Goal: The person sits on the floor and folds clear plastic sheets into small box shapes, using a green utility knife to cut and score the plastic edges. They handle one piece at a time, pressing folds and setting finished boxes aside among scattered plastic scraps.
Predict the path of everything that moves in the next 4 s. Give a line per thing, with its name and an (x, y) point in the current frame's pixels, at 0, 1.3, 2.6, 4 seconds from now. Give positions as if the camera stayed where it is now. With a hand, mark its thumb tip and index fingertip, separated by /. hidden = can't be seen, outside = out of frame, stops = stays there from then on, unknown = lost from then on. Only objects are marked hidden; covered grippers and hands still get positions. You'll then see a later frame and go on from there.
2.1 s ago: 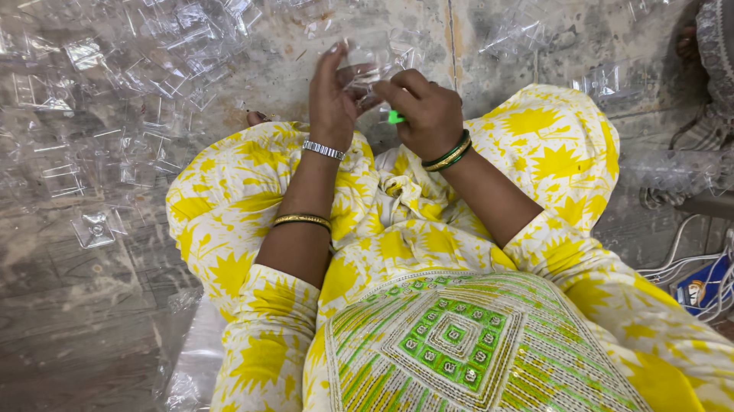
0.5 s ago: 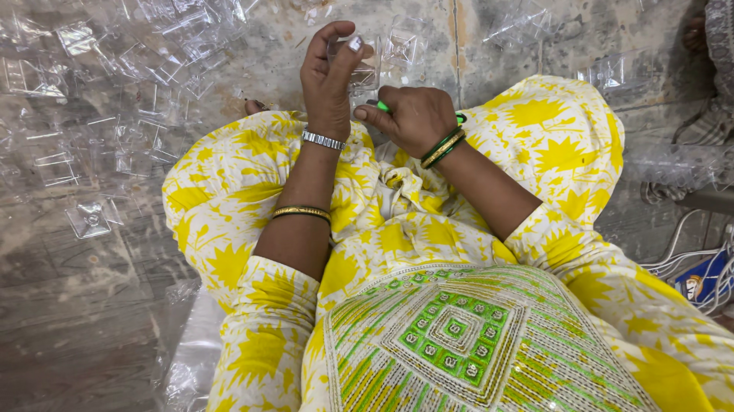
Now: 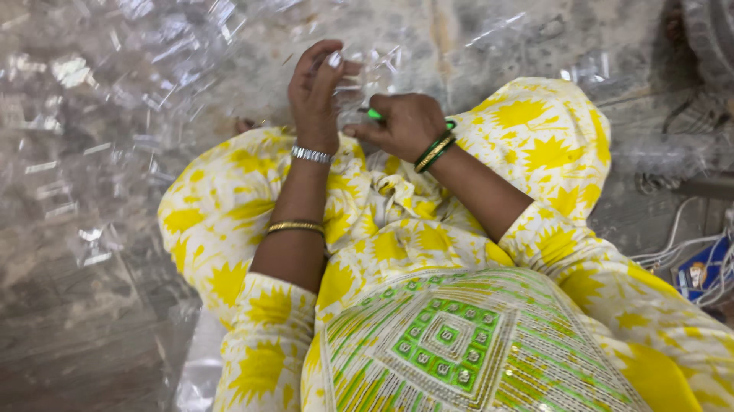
green utility knife: (376, 114) (578, 22) (404, 70) (379, 85)
clear plastic box: (362, 80) outside hidden hidden
clear plastic box: hidden (411, 47) (374, 84) (348, 80)
left hand: (336, 65)/(335, 46) (340, 45)/(357, 51) (327, 56)/(337, 64) (306, 59)/(336, 65)
right hand: (348, 134)/(383, 124) (571, 19)/(576, 9) (392, 78)/(388, 64) (382, 79)/(382, 100)

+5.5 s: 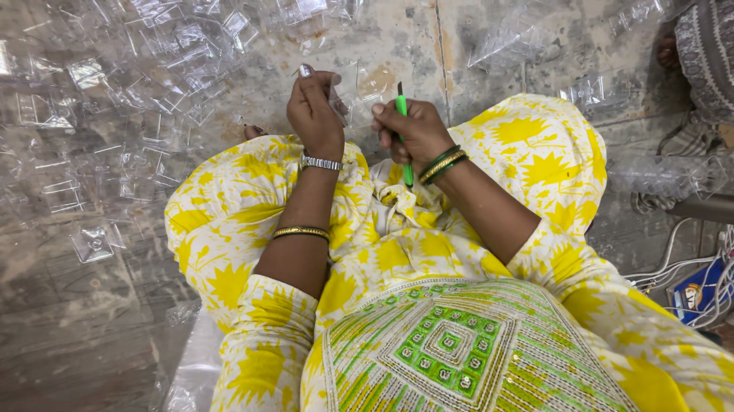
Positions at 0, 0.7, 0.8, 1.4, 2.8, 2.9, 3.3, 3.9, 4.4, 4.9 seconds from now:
green utility knife: (403, 114) (406, 114) (410, 108) (433, 108) (374, 122) (370, 99) (319, 17) (421, 73) (438, 83) (438, 79)
clear plastic box: (358, 94) (359, 95) (364, 96) (383, 96) hidden hidden hidden hidden hidden hidden
clear plastic box: hidden hidden hidden hidden hidden hidden outside (390, 70) (385, 94) (376, 80)
left hand: (304, 72)/(333, 83) (312, 68)/(333, 79) (323, 67)/(331, 73) (365, 74)/(363, 69) (314, 69)/(306, 67) (310, 70)/(298, 65) (308, 70)/(295, 65) (317, 72)/(316, 72) (358, 90)/(351, 74) (344, 75)/(357, 83)
right hand: (380, 108)/(384, 127) (382, 105)/(381, 115) (383, 105)/(391, 97) (414, 96)/(409, 106) (378, 130)/(373, 120) (374, 110)/(371, 96) (309, 29)/outside (398, 81)/(401, 57) (411, 84)/(405, 78) (407, 75)/(408, 52)

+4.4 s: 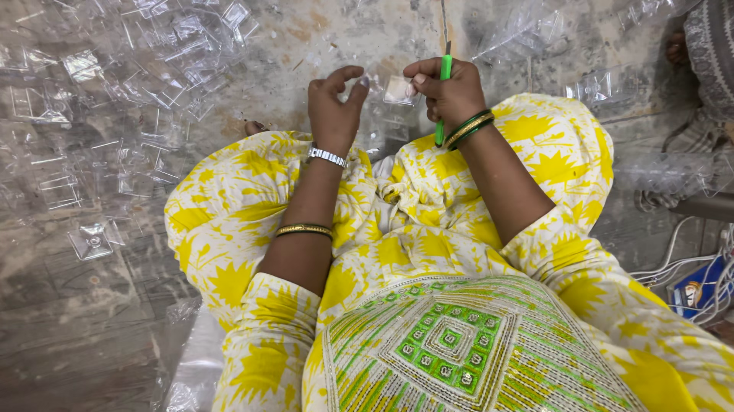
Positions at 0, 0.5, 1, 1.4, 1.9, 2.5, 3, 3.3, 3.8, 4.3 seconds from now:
green utility knife: (445, 80) (446, 76) (426, 99) (397, 85) (397, 99) (378, 107) (391, 129) (404, 134) (442, 77) (458, 54)
clear plastic box: (390, 90) (381, 77) (358, 89) (370, 108) (362, 106) (351, 92) (358, 86) (367, 89) (409, 67) (458, 36)
left hand: (363, 86)/(356, 69) (349, 70)/(361, 79) (329, 55)/(345, 71) (337, 59)/(367, 94) (319, 62)/(347, 97) (294, 70)/(321, 91) (329, 72)/(332, 82) (341, 70)/(339, 87) (364, 70)/(342, 47) (344, 61)/(333, 57)
right hand: (417, 80)/(411, 74) (414, 72)/(416, 48) (389, 104)/(389, 94) (402, 81)/(403, 87) (400, 97)/(405, 99) (382, 102)/(379, 128) (389, 104)/(386, 139) (397, 91)/(388, 130) (416, 71)/(417, 76) (452, 54)/(457, 46)

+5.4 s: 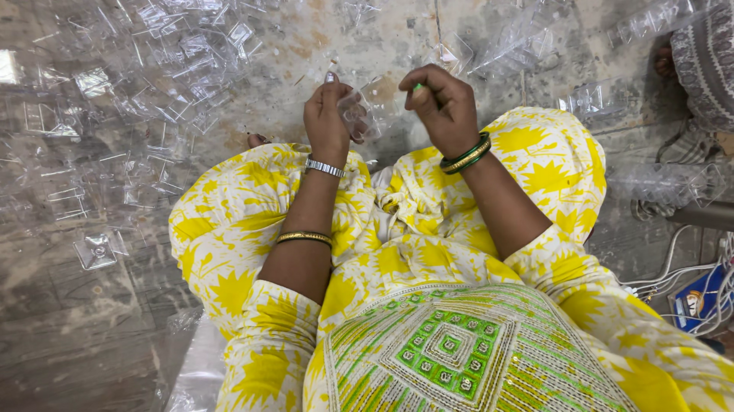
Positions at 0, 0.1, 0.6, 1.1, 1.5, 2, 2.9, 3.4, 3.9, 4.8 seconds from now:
green utility knife: (417, 88) (408, 102) (400, 98) (386, 114) (382, 109) (409, 152) (463, 75) (372, 128) (406, 113) (412, 103)
clear plastic box: (360, 111) (364, 115) (372, 121) (357, 111) (352, 108) (360, 99) (444, 61) hidden hidden hidden
clear plastic box: hidden hidden hidden hidden hidden hidden hidden hidden (357, 109) (374, 99)
left hand: (329, 78)/(349, 91) (333, 77)/(354, 94) (349, 82)/(364, 102) (317, 80)/(336, 96) (303, 84)/(328, 96) (305, 74)/(322, 93) (312, 75)/(305, 76) (333, 80)/(342, 99) (337, 78)/(350, 92) (355, 84)/(354, 89)
right hand: (410, 94)/(404, 96) (412, 88)/(403, 102) (401, 94)/(408, 97) (388, 111)/(397, 119) (384, 106)/(387, 127) (397, 110)/(383, 125) (457, 74)/(465, 52) (361, 132)/(356, 104) (376, 113)/(367, 105) (384, 85)/(383, 103)

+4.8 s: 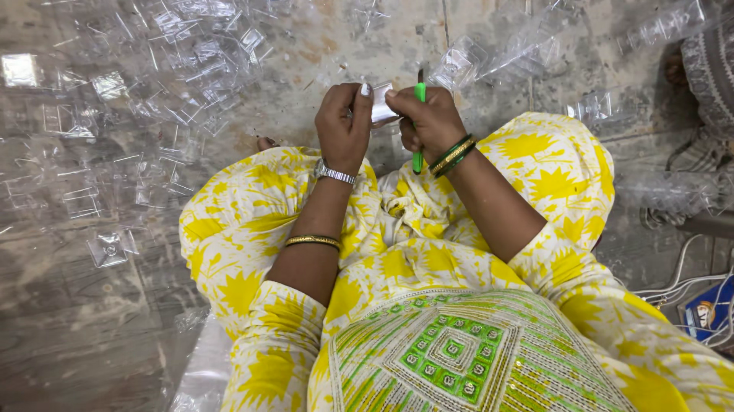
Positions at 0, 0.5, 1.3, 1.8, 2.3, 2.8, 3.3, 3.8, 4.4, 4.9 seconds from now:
green utility knife: (420, 109) (421, 97) (462, 89) (490, 79) (517, 111) (562, 129) (572, 143) (594, 205) (554, 172) (511, 137)
clear plastic box: (382, 104) (372, 109) (426, 76) (462, 62) stops
left hand: (364, 90)/(363, 94) (342, 82)/(362, 98) (350, 81)/(354, 78) (356, 81)/(355, 84) (374, 170)/(353, 164) (392, 172)/(372, 175) (379, 201)/(367, 190) (419, 198)/(402, 179) (322, 149)/(293, 127) (209, 25)/(153, 17)
right hand: (393, 91)/(391, 109) (397, 91)/(398, 98) (443, 83)/(444, 79) (478, 73)/(486, 63) (498, 95)/(515, 71) (545, 110)/(545, 101) (571, 129)/(540, 121) (643, 164)/(585, 167) (578, 127)/(531, 137) (525, 88)/(489, 104)

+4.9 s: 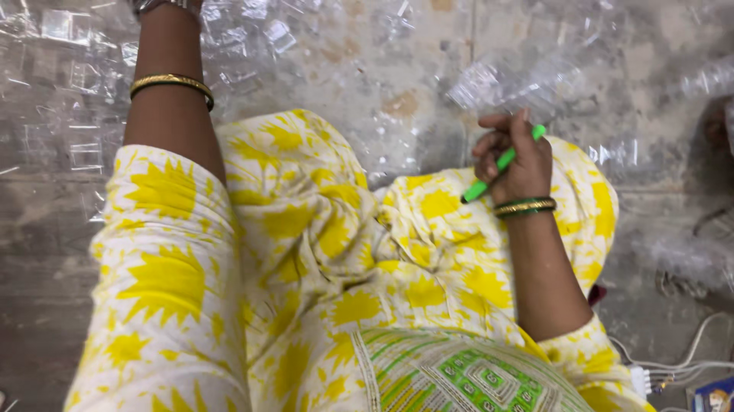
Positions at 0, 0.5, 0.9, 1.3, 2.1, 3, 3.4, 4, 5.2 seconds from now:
green utility knife: (505, 161) (460, 131) (476, 151) (483, 175) (451, 143) (405, 116) (390, 125) (403, 155) (452, 117)
clear plastic box: hidden hidden hidden hidden (386, 133) (370, 131) (354, 119) (354, 110) (399, 107)
left hand: (227, 5)/outside outside (321, 40)/(315, 30) (357, 114)/(372, 97) (362, 89)/(389, 113) (356, 84)/(375, 122) (321, 73)/(354, 102) (303, 75)/(331, 83) (385, 117)/(383, 94)
right hand: (526, 111)/(487, 123) (454, 92)/(437, 99) (465, 115)/(458, 118) (473, 140)/(462, 135) (413, 128)/(413, 122) (408, 121)/(412, 120) (397, 127)/(401, 127) (408, 124)/(384, 140) (429, 105)/(426, 91)

